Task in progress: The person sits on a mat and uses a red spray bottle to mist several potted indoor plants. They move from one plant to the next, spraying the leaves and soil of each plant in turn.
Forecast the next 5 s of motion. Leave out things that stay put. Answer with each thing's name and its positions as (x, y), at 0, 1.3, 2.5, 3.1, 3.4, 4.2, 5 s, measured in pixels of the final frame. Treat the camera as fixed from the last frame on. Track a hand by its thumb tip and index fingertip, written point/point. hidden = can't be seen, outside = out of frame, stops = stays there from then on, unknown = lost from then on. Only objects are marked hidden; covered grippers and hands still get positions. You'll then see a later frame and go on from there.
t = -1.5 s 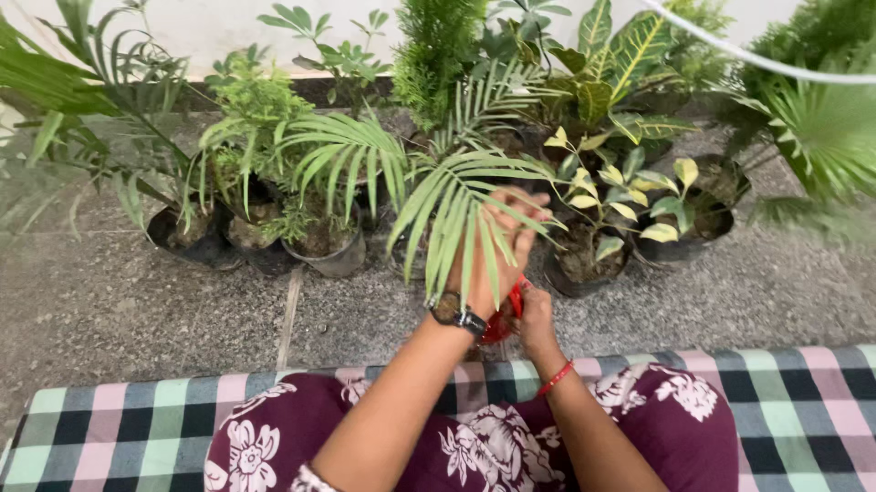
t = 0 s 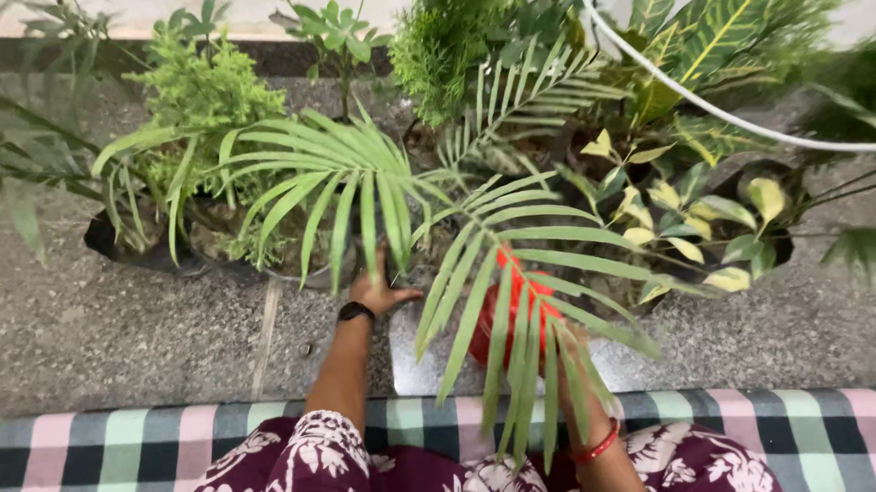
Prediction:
red pump spray bottle: (512, 317) (507, 322) (517, 323) (489, 315) (480, 326) (497, 322) (510, 325)
small palm in black grow bag: (427, 257) (441, 233) (450, 237) (434, 242) stops
left hand: (423, 294)/(385, 241) (473, 271)/(397, 220) (428, 252)/(432, 232) (429, 277)/(389, 242) (445, 286)/(392, 240) (442, 274)/(400, 229) (463, 265)/(453, 243)
right hand: (558, 323)/(527, 318) (563, 278)/(543, 320) (577, 281)/(556, 322) (517, 261)/(507, 304) (500, 266)/(494, 304) (542, 252)/(526, 294) (557, 258)/(541, 303)

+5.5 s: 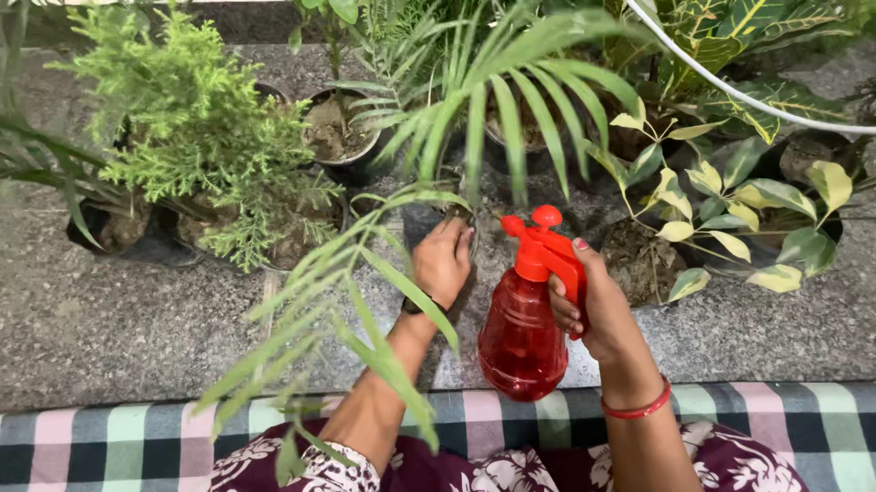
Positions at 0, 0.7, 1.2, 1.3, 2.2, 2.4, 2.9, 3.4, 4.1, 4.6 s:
red pump spray bottle: (526, 314) (528, 314) (522, 344) (516, 345) (495, 340) (493, 337) (427, 344) (373, 197) (368, 186) (364, 183)
small palm in black grow bag: (439, 219) (456, 226) stops
left hand: (466, 230)/(463, 224) (484, 252)/(482, 242) (449, 304)/(440, 285) (439, 316)/(440, 299) (506, 374)/(445, 290) (506, 377)/(458, 293) (428, 350)/(398, 276) (399, 262)/(353, 214) (404, 258)/(375, 217) (405, 258)/(375, 214)
right hand: (581, 240)/(564, 290) (576, 243)/(562, 289) (548, 271)/(534, 308) (546, 267)/(532, 307) (524, 270)/(506, 312) (523, 265)/(506, 306) (437, 286)/(427, 325) (392, 153)/(375, 189) (391, 135)/(377, 158) (388, 134)/(374, 163)

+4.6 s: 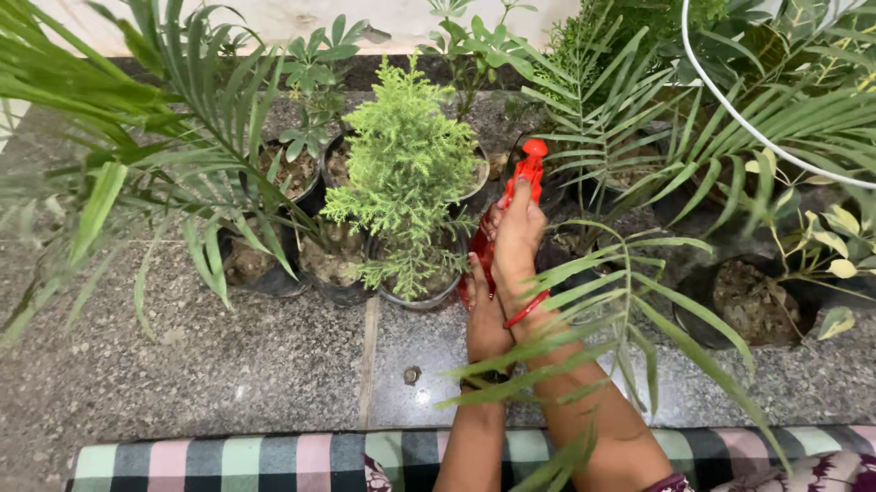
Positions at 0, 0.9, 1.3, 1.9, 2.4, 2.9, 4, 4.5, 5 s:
left hand: (535, 298)/(504, 255) (528, 307)/(499, 255) (519, 301)/(505, 259) (527, 300)/(520, 260) (524, 311)/(505, 258) (522, 306)/(504, 255) (528, 300)/(511, 259) (517, 299)/(503, 252) (528, 312)/(497, 260)
right hand: (525, 182)/(506, 207) (529, 165)/(510, 195) (527, 167)/(511, 193) (533, 163)/(515, 194) (533, 163)/(515, 192) (533, 163)/(516, 196) (530, 164)/(512, 196) stops

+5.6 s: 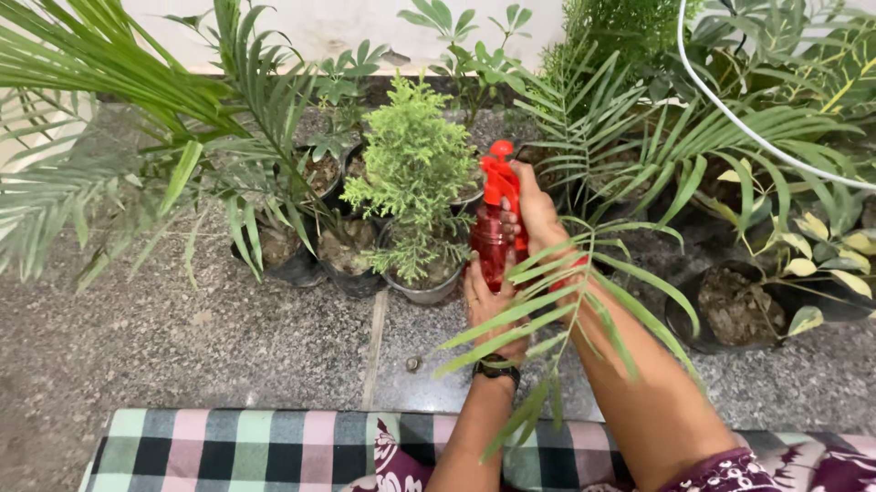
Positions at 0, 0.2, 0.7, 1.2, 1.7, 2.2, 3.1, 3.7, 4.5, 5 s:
right hand: (516, 162)/(510, 200) (516, 158)/(514, 204) (501, 166)/(499, 199) (503, 166)/(500, 198) (501, 163)/(498, 196) stops

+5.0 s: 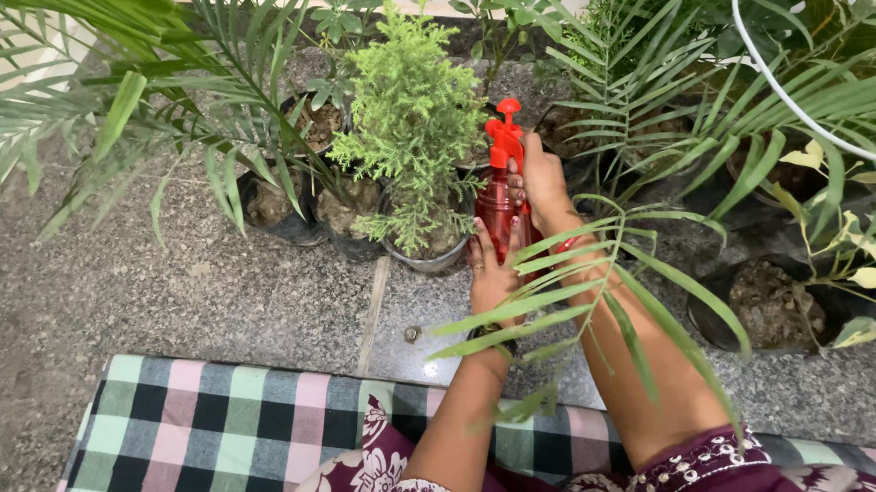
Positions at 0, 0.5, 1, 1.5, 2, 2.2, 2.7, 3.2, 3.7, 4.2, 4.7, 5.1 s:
red pump spray bottle: (501, 189) (500, 186) (498, 184) (500, 181) (502, 180) (501, 182) (500, 181) (499, 186) (508, 295) (538, 352) stops
left hand: (530, 269)/(516, 222) (529, 263)/(518, 223) (526, 260)/(516, 221) (530, 256)/(514, 216) (529, 263)/(515, 217) (531, 261)/(518, 217) (523, 260)/(516, 214) (512, 265)/(513, 226) (502, 292)/(482, 265) (581, 341)/(568, 298) (579, 326)/(572, 289) (605, 329)/(605, 283)
right hand: (526, 134)/(515, 163) (526, 129)/(517, 165) (524, 121)/(515, 162) (526, 118)/(518, 158) (527, 119)/(517, 152) (523, 123)/(517, 155) (526, 119)/(517, 155) (529, 128)/(518, 174) (531, 264)/(517, 287) (560, 328)/(543, 360) (575, 325)/(549, 351) (566, 329)/(544, 353)

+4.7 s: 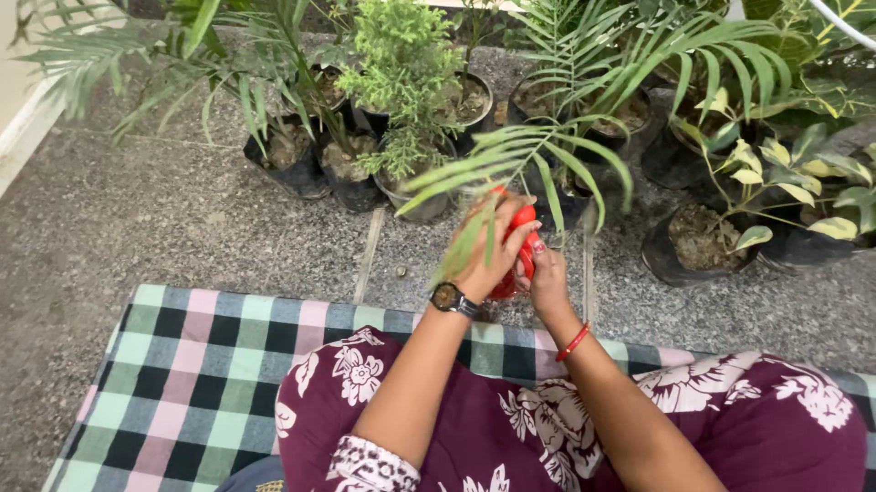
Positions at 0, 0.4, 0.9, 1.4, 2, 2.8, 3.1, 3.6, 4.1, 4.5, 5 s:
red pump spray bottle: (509, 251) (507, 247) (515, 254) (516, 250) (521, 249) (448, 260) (411, 252) (423, 243) (419, 248) (429, 250) (437, 251)
light green conifer in grey pot: (415, 180) (415, 180) (415, 180) (415, 180) (415, 180) (415, 180) (415, 180) (415, 180) (412, 167) (424, 165) (458, 167)
left hand: (536, 222)/(531, 192) (541, 192)/(539, 152) (542, 223)/(544, 192) (537, 222)/(536, 198) (545, 209)/(556, 179) (418, 226)/(411, 214) (399, 236)/(403, 220) (426, 255)/(409, 207) (405, 191)/(398, 204) (406, 180)/(394, 197) (441, 195)/(438, 206)
right hand: (542, 243)/(522, 271) (536, 248)/(519, 274) (546, 248)/(526, 276) (542, 244)/(523, 274) (547, 243)/(526, 271) (468, 226)/(451, 246) (418, 195)/(417, 231) (429, 186)/(422, 214) (441, 198)/(431, 222) (454, 202)/(442, 223) (468, 200)/(453, 219)

